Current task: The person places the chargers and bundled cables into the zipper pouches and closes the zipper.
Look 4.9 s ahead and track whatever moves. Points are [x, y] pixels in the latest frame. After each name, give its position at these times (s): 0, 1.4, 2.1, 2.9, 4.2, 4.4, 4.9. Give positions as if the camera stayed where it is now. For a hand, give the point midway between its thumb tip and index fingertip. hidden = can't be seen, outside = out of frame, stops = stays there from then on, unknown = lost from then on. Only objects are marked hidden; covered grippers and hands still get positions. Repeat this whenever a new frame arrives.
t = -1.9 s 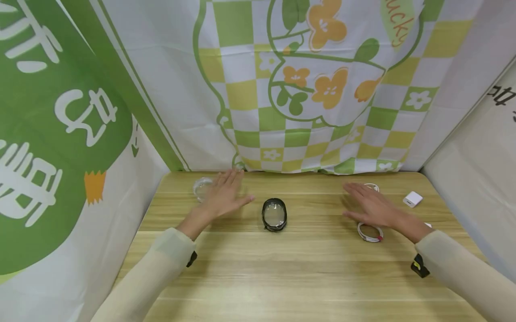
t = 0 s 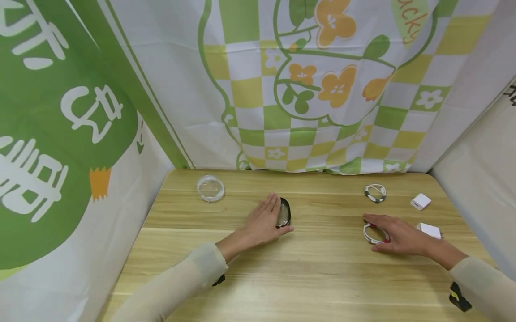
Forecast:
coiled white cable with red ties: [376, 233] [373, 230] [371, 227] [361, 223] [344, 212] [339, 210] [330, 209]
left hand: [278, 210] [276, 205] [275, 202] [273, 202] [271, 200] stops
right hand: [357, 230] [357, 228] [356, 226] [347, 221] [330, 211] [325, 210] [317, 209]

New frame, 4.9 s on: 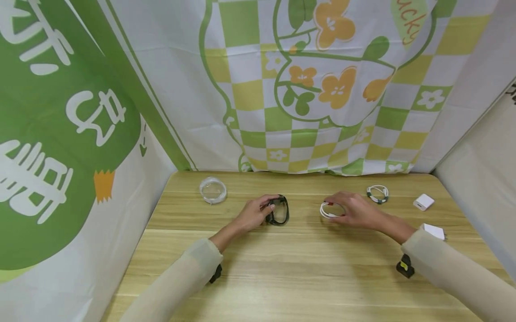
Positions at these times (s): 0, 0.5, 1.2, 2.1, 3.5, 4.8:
coiled white cable with red ties: [332, 210] [324, 208] [310, 208] [299, 208] [283, 212] [280, 210]
left hand: [270, 200] [268, 200] [268, 200] [266, 200] [264, 199] [259, 199]
right hand: [319, 210] [311, 208] [297, 207] [286, 208] [272, 211] [270, 209]

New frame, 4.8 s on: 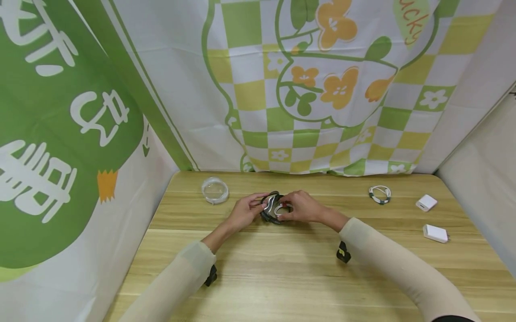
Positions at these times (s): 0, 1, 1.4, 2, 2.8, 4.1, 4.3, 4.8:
right hand: [272, 209] [272, 209] [273, 209] [274, 211] [274, 209] [299, 208] [304, 208] [319, 208]

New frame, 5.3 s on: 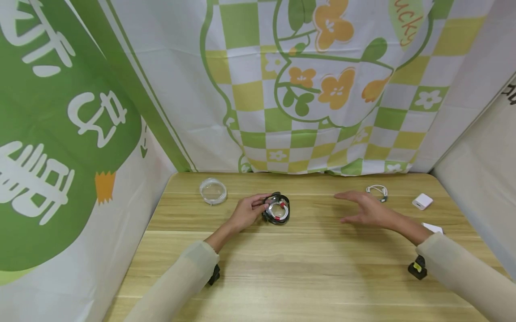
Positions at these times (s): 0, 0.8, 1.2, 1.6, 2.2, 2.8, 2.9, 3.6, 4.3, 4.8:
right hand: [329, 208] [345, 208] [352, 210] [359, 211] [372, 212] [380, 213] [381, 213] [391, 217] [398, 222] [402, 224]

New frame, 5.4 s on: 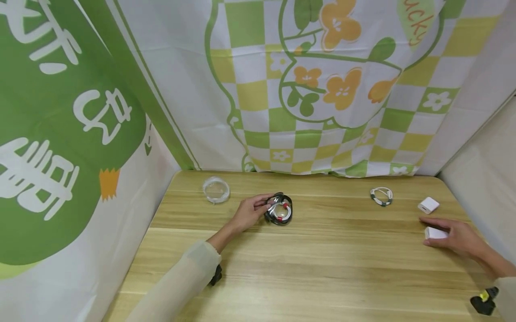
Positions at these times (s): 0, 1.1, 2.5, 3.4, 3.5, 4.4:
larger white charger: [436, 234] [436, 229] [413, 219] [392, 215] [390, 215] [376, 212]
right hand: [410, 228] [413, 227] [392, 218] [372, 215] [370, 214] [357, 212]

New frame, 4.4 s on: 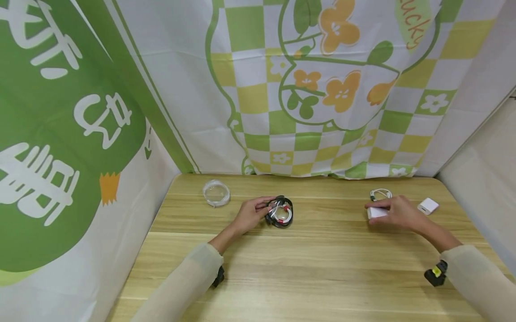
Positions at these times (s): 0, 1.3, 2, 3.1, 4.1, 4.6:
larger white charger: [377, 213] [362, 208] [349, 208] [333, 209] [318, 211] [311, 211]
right hand: [357, 213] [342, 209] [331, 209] [315, 210] [301, 212] [294, 212]

